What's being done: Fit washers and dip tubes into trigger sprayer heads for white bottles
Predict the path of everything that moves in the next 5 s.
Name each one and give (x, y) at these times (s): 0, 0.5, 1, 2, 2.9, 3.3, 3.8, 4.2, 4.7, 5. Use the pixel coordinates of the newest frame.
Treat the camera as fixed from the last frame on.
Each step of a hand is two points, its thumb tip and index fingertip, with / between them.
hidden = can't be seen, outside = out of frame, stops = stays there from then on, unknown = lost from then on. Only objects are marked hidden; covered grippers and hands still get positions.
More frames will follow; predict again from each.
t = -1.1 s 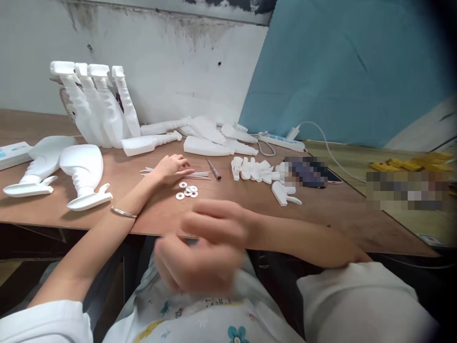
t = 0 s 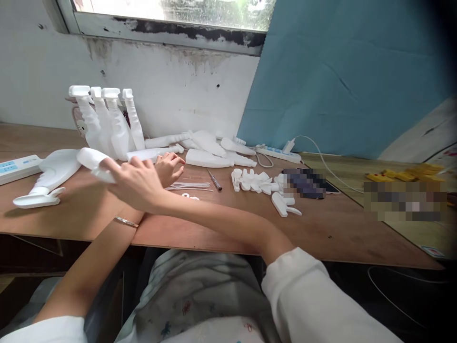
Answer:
white plastic bottle: (93, 160) (159, 158) (170, 141) (195, 144) (188, 142) (187, 140) (183, 140) (181, 140) (183, 139) (180, 138)
white trigger sprayer head: (114, 176) (220, 176) (204, 196) (199, 212) (195, 208) (197, 208) stops
left hand: (185, 168)/(185, 164) (191, 164)/(186, 144) (200, 180)/(208, 175) (206, 201)/(213, 191) (198, 191)/(209, 182) (201, 196)/(210, 184) (201, 195)/(212, 182) (196, 190)/(207, 181) stops
right hand: (109, 179)/(105, 166) (214, 165)/(211, 169) (201, 190)/(205, 185) (195, 211)/(195, 200) (203, 199)/(201, 193) (200, 204)/(201, 196) (200, 205)/(194, 199) (203, 196)/(197, 198) (197, 204)/(193, 198) (197, 202)/(191, 199)

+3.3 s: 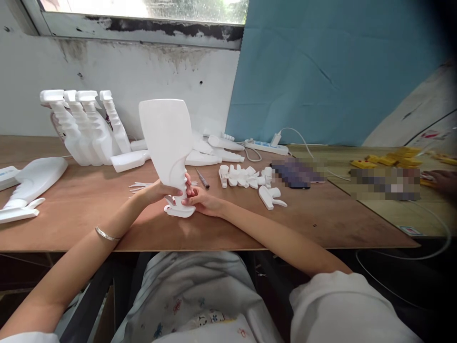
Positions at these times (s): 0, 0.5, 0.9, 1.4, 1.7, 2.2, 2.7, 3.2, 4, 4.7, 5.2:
white plastic bottle: (167, 140) (162, 141) (161, 141) (163, 140) (159, 139) (160, 144) (166, 145) (189, 144) (115, 138) (140, 139) (154, 139)
white trigger sprayer head: (181, 209) (184, 209) (181, 210) (183, 213) (182, 212) (183, 210) (184, 210) (182, 209) (187, 224) (187, 233) (187, 233)
long white dip tube: hidden hidden hidden hidden hidden hidden hidden (184, 191) (165, 178) (167, 153) (175, 179)
left hand: (183, 196)/(193, 183) (182, 195)/(194, 182) (178, 191)/(190, 180) (178, 191)/(190, 179) (176, 189)/(189, 179) (179, 171)/(185, 171) (184, 178)/(189, 174) (190, 182)/(196, 185) (158, 152)/(153, 159) unknown
right hand: (183, 205)/(184, 196) (181, 205)/(177, 200) (185, 197)/(180, 198) (179, 205)/(176, 199) (179, 202)/(174, 200) (182, 189)/(173, 195) (183, 184)/(175, 192) (183, 183)/(174, 189) (179, 208)/(174, 215) (184, 221)/(180, 229) (183, 220)/(177, 227)

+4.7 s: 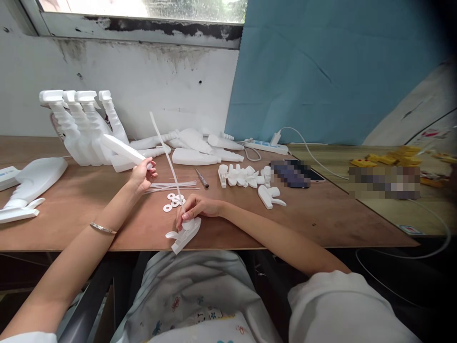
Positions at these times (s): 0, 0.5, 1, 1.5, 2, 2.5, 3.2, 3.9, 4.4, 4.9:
white plastic bottle: (138, 138) (152, 139) (180, 150) (186, 155) (188, 147) stops
white trigger sprayer head: (186, 232) (185, 232) (185, 232) (185, 231) (185, 232) (186, 231) (183, 183) (185, 185) (184, 183) (187, 182)
long white dip tube: (166, 152) (173, 179) (163, 160) (165, 160) (164, 162) (165, 161) (228, 150) (231, 155) (227, 158) (231, 159)
right hand: (182, 220)/(178, 228) (181, 219)/(176, 226) (181, 219)/(175, 225) (180, 217)/(175, 224) (180, 217)/(174, 225) (181, 218)/(174, 224) (190, 177)/(188, 178) (191, 180)/(191, 182) (193, 174)/(196, 180) (195, 173)/(197, 179)

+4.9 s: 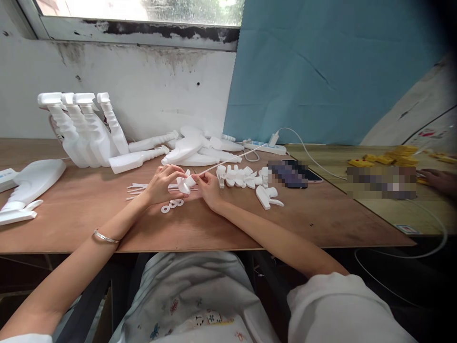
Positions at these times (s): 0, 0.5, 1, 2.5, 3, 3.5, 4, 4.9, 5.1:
long white dip tube: (228, 160) (235, 155) (235, 153) (231, 159) (237, 165) (233, 175) (240, 188) (244, 158) (238, 147)
left hand: (187, 196)/(186, 179) (182, 176)/(183, 169) (180, 171)/(180, 169) (183, 175)/(185, 177) (182, 174)/(187, 171) (173, 188)/(188, 169) (178, 183)/(182, 182) (188, 189)/(187, 187) (186, 186)/(187, 183)

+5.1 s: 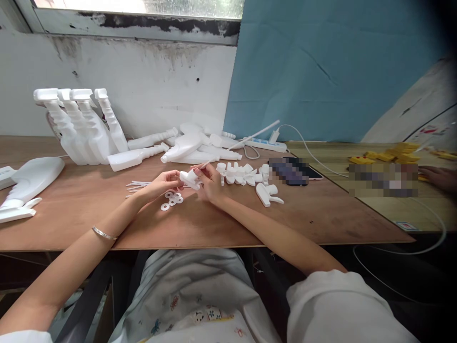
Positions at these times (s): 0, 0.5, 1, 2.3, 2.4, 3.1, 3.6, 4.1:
white trigger sprayer head: (189, 178) (188, 184) (186, 185) (183, 187) stops
long white dip tube: (239, 144) (224, 138) (220, 140) (227, 157) (226, 154) (223, 172) (224, 177) (222, 172)
left hand: (186, 184)/(186, 181) (188, 193)/(191, 188) unknown
right hand: (196, 168)/(194, 170) (191, 173)/(191, 178) (189, 176)/(192, 180) (189, 180)/(187, 184) (188, 178)/(188, 182) (184, 183)/(184, 187) stops

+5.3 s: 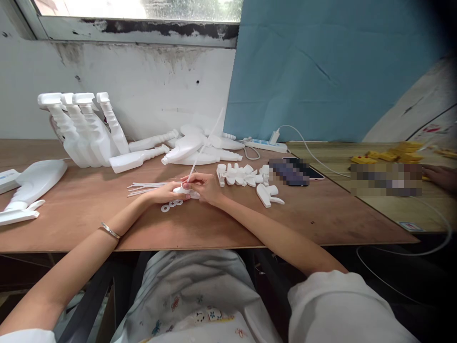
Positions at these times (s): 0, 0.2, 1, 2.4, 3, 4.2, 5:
white trigger sprayer head: (185, 191) (185, 191) (188, 192) (178, 172) (182, 179) (167, 168) (170, 173)
long white dip tube: (205, 145) (209, 149) (176, 135) hidden hidden hidden hidden
dark-handled pick tool: hidden hidden hidden (198, 177) (198, 174) (186, 173) (190, 180)
left hand: (191, 197)/(194, 194) (191, 197)/(192, 195) (191, 201)/(198, 191) (184, 176)/(180, 182) (188, 186)/(190, 176) (174, 171)/(172, 162) (175, 177)/(175, 168)
right hand: (183, 184)/(186, 186) (184, 182)/(188, 187) (193, 173)/(193, 176) (201, 176)/(206, 177) (202, 177)/(204, 177) (191, 177)/(192, 175) (186, 183)/(191, 184)

